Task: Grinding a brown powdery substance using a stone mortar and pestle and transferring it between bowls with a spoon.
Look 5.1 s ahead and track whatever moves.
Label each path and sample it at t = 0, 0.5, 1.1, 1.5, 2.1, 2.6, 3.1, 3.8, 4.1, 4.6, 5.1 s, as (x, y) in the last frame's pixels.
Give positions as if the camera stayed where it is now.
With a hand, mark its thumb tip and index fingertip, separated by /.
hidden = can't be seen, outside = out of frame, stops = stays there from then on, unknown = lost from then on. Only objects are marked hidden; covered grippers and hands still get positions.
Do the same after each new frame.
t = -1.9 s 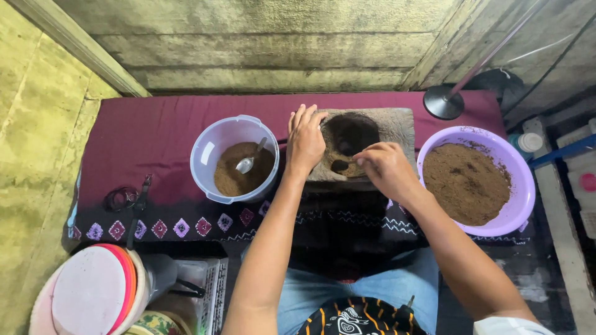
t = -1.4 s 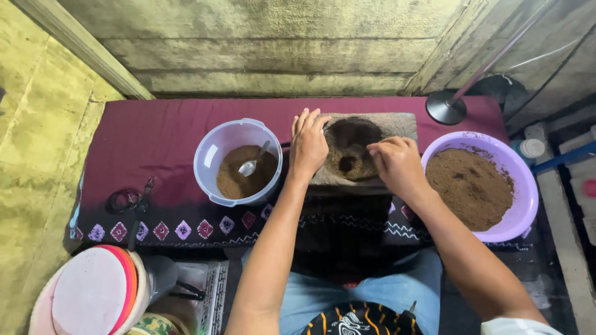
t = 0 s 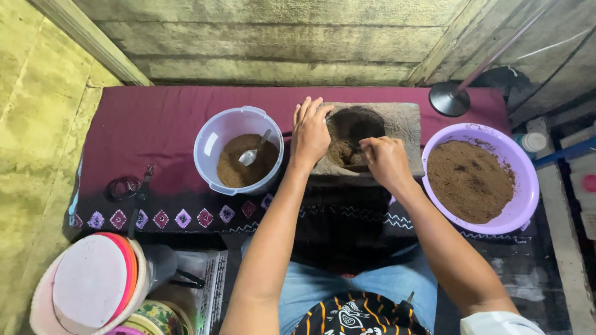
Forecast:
metal spoon: (360, 152) (353, 151) (363, 152) (353, 149) (364, 156) (364, 131) (369, 142) (368, 139) (366, 143) (354, 139) (375, 148)
right hand: (366, 148)/(361, 146) (363, 157)/(356, 154) (373, 153)/(369, 153) (361, 151)/(357, 152) (372, 159)/(370, 159) (374, 139)/(370, 138) (379, 146)/(376, 146) (376, 140)/(374, 141) (371, 145)/(371, 146) (362, 144)/(359, 145) (384, 152)/(381, 153)

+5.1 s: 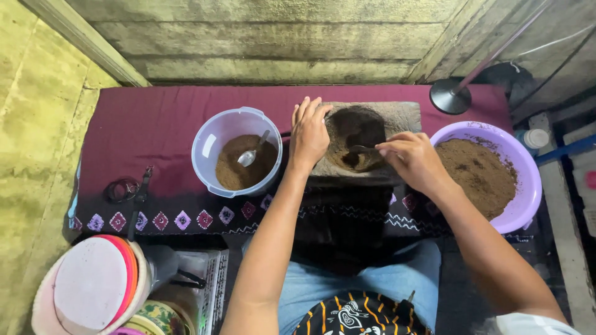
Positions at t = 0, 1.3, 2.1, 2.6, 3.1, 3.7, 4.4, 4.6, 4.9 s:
metal spoon: (374, 149) (368, 147) (357, 153) (371, 144) (354, 146) (367, 150) (367, 147) (370, 158) (369, 138)
right hand: (384, 153)/(381, 154) (377, 152)/(371, 152) (364, 157)/(361, 157) (379, 148)/(377, 148) (360, 151)/(360, 153) (375, 154)/(373, 155) (377, 151)/(372, 152) (379, 158)/(375, 161) (376, 139)/(373, 139)

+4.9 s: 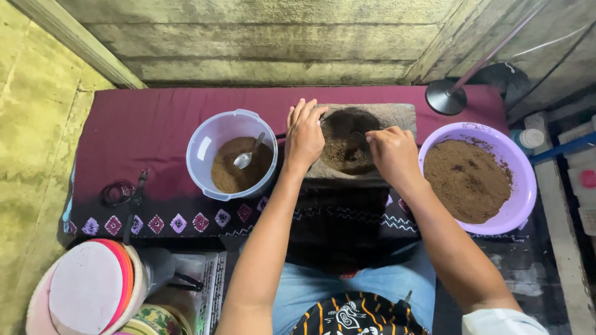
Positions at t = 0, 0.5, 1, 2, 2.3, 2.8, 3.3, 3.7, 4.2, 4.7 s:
metal spoon: (365, 140) (355, 155) (359, 151) (353, 148) (364, 141) (371, 134) (352, 145) (371, 133) (363, 141) (354, 144)
right hand: (371, 140)/(368, 140) (364, 158)/(359, 159) (367, 155)/(363, 158) (362, 153)/(359, 154) (370, 145)/(370, 146) (378, 144)/(376, 142) (359, 149)/(357, 149) (380, 141)/(377, 142) (368, 142)/(365, 140) (361, 146)/(360, 148)

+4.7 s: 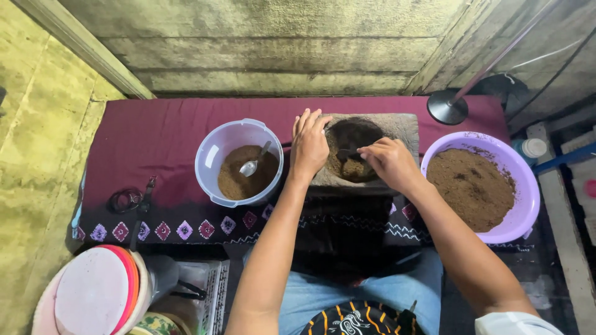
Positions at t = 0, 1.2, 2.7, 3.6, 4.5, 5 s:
metal spoon: (358, 153) (357, 160) (361, 148) (366, 160) (395, 144) (405, 147)
left hand: (321, 133)/(330, 118) (321, 131)/(331, 118) (321, 133)/(331, 119) (321, 132)/(331, 119) (354, 144)/(366, 124) (391, 155)/(371, 162)
right hand: (364, 155)/(363, 157) (368, 166)/(364, 169) (369, 153)/(365, 152) (375, 163)/(372, 160) (422, 159)/(414, 149) (440, 161)/(432, 151)

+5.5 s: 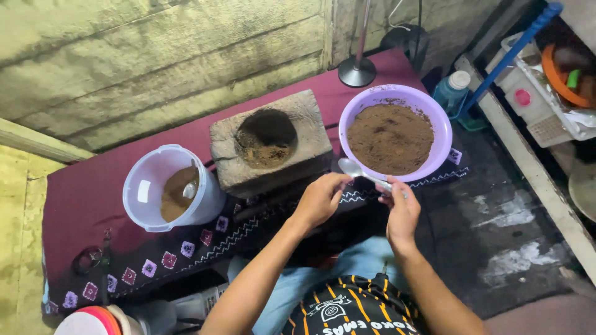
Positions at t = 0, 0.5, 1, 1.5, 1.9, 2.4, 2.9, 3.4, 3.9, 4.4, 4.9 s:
metal spoon: (370, 178) (367, 190) (408, 140) (407, 142) (413, 143) stops
dark stone pestle: (279, 198) (279, 198) (279, 198) (279, 198) (279, 198) (279, 198) (274, 197) (235, 203) (238, 150) (252, 130) (246, 127)
left hand: (341, 190)/(351, 178) (326, 197)/(334, 191) (388, 141)/(390, 123) (444, 150)/(439, 118) (317, 210)/(318, 196) (261, 231)/(253, 217) (249, 197)/(245, 194) (201, 193)/(205, 201) (228, 122)/(234, 135) (231, 96)/(239, 110) (232, 92)/(239, 106)
right hand: (394, 186)/(389, 178) (389, 193)/(383, 188) (427, 142)/(438, 133) (415, 132)/(399, 117) (402, 163)/(380, 162) (297, 131)/(293, 122) (302, 133)/(301, 125) (300, 137)/(309, 114) stops

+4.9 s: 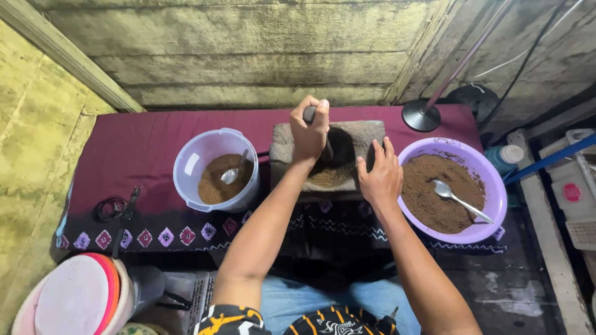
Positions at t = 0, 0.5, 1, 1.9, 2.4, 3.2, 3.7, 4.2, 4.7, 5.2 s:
dark stone pestle: (319, 137) (322, 145) (328, 150) (335, 162) (321, 156) (322, 142) (327, 163) (332, 166) (329, 156) (332, 152)
left hand: (326, 102)/(327, 117) (334, 112)/(333, 126) (348, 116)/(342, 131) (294, 133)/(296, 122) (291, 134)/(295, 122) stops
right hand: (360, 160)/(375, 142) (362, 159)/(375, 141) (367, 155)/(375, 141) (338, 138)/(340, 156) (319, 130)/(322, 150) (323, 112)/(324, 135) (328, 134)/(332, 154) (333, 142)/(338, 160) (331, 131)/(334, 151) (334, 123)/(337, 142)

